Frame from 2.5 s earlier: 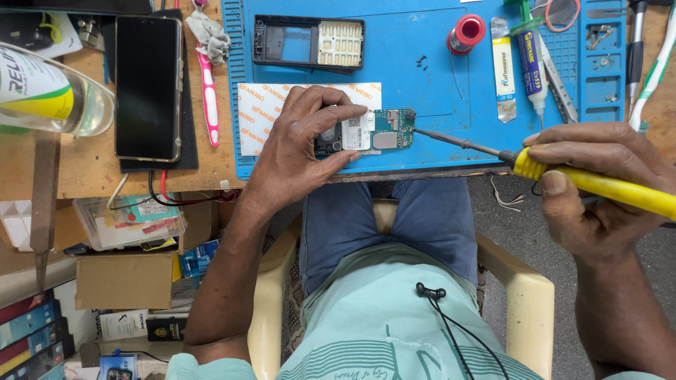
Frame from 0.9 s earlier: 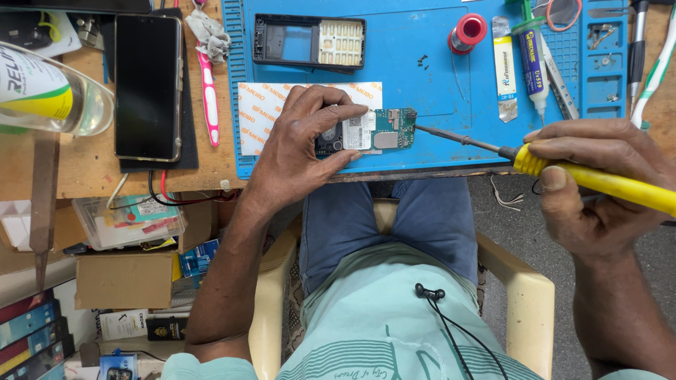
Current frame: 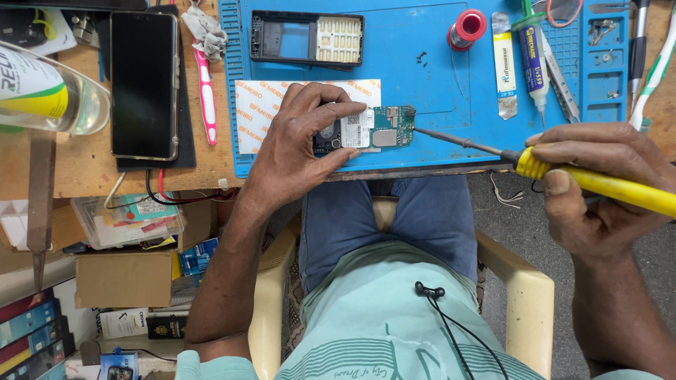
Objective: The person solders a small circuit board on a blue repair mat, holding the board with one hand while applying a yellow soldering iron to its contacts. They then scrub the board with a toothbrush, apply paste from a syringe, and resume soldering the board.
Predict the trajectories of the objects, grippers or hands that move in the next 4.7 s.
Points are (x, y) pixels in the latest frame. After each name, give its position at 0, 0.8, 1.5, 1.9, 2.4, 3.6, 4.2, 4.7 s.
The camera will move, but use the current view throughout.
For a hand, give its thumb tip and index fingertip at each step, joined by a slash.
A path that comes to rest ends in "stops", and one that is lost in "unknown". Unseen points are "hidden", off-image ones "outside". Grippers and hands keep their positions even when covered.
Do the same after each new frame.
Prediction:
yellow soldering iron: (539, 165) (537, 171) (536, 170) (535, 170) (536, 169) (541, 157) (598, 129) (590, 128)
right hand: (549, 162)/(549, 147) (541, 168)/(543, 153) (542, 167)/(542, 153) (542, 168)/(543, 154) (544, 168)/(545, 154) (561, 153)/(556, 137) (621, 124)/(619, 119) (612, 126)/(610, 115)

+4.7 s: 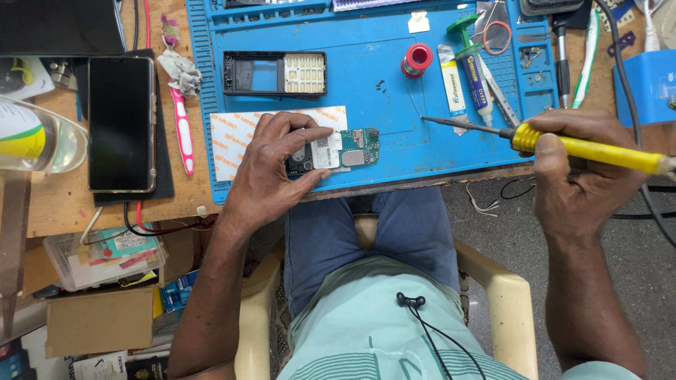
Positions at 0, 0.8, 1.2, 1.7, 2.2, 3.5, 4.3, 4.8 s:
yellow soldering iron: (531, 139) (493, 162) stops
right hand: (548, 136)/(546, 127) (505, 158)/(501, 148) (502, 159)/(497, 149) (504, 163)/(501, 149) (498, 162)/(498, 150) (507, 167)/(502, 153) (505, 166)/(501, 154) (502, 163)/(502, 151)

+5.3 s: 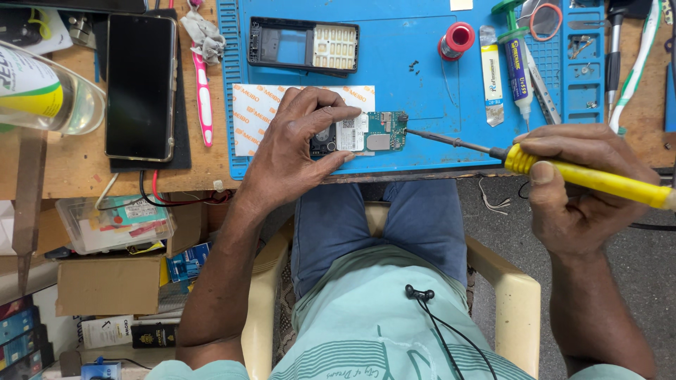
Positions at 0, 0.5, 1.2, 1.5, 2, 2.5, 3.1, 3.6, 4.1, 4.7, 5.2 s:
yellow soldering iron: (526, 160) (528, 160) (527, 167) (532, 167) (529, 166) (527, 163) (527, 163) (541, 162) (527, 161) outside outside
green phone circuit board: (359, 132) (360, 132) (360, 133) (360, 133) (361, 133) (360, 133) (360, 132) (360, 133) (360, 133) (358, 125) (363, 114)
left hand: (352, 161)/(357, 116) (352, 161)/(357, 116) (352, 160)/(357, 115) (352, 161)/(357, 116) (352, 161)/(356, 115) (352, 161)/(356, 115) (352, 161)/(357, 116) (352, 161)/(357, 116) (354, 161)/(357, 115) (327, 145)/(342, 103) (325, 126)/(345, 86)
right hand: (540, 159)/(537, 147) (542, 159)/(539, 147) (542, 166)/(538, 152) (541, 164)/(542, 149) (541, 163)/(540, 150) (540, 161)/(540, 150) (541, 162)/(540, 148) (557, 159)/(554, 144) (544, 160)/(540, 146) outside unknown

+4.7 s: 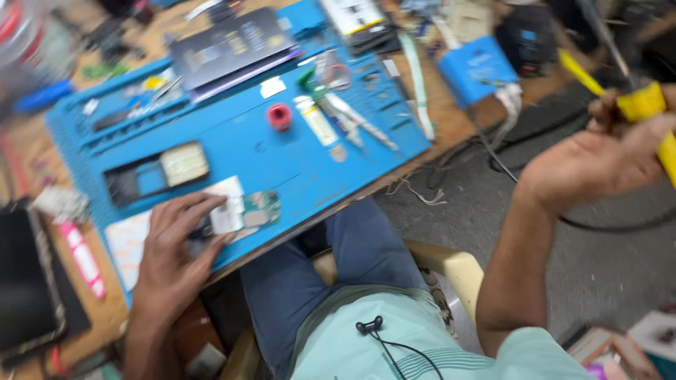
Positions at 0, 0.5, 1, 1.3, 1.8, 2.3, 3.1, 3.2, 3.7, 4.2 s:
yellow soldering iron: (642, 103) (547, 17) outside outside hidden hidden hidden hidden hidden hidden
green phone circuit board: (235, 214) (237, 204) (224, 199) (230, 200) (272, 209) (268, 201) stops
black strip of small components: hidden hidden hidden hidden hidden hidden (149, 56) (199, 59) (197, 76) (203, 72)
left hand: (227, 238)/(220, 199) (219, 223)/(217, 185) (192, 222)/(195, 191) (189, 208)/(204, 181) (254, 197)/(281, 170) (119, 118)/(143, 93) (161, 59)/(155, 56) (185, 55)/(180, 53) (162, 59)/(164, 56) (194, 66)/(188, 61)

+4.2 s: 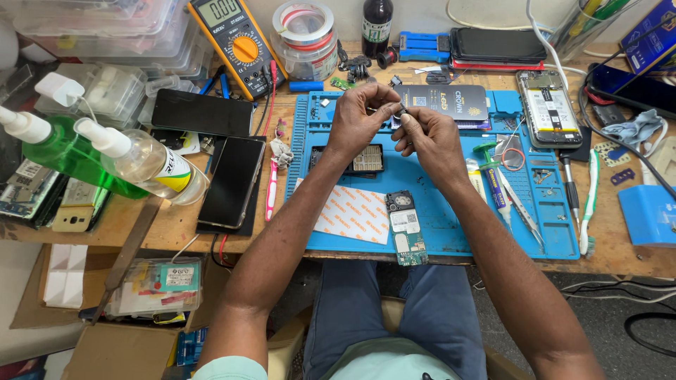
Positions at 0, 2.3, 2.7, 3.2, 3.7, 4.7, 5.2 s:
black strip of small components: (399, 110) hidden (402, 118) (416, 108) (394, 89) (370, 132) hidden
light blue cleaning cloth: (637, 128) (637, 128) (637, 128) (637, 128) (637, 128) (624, 132) (555, 94)

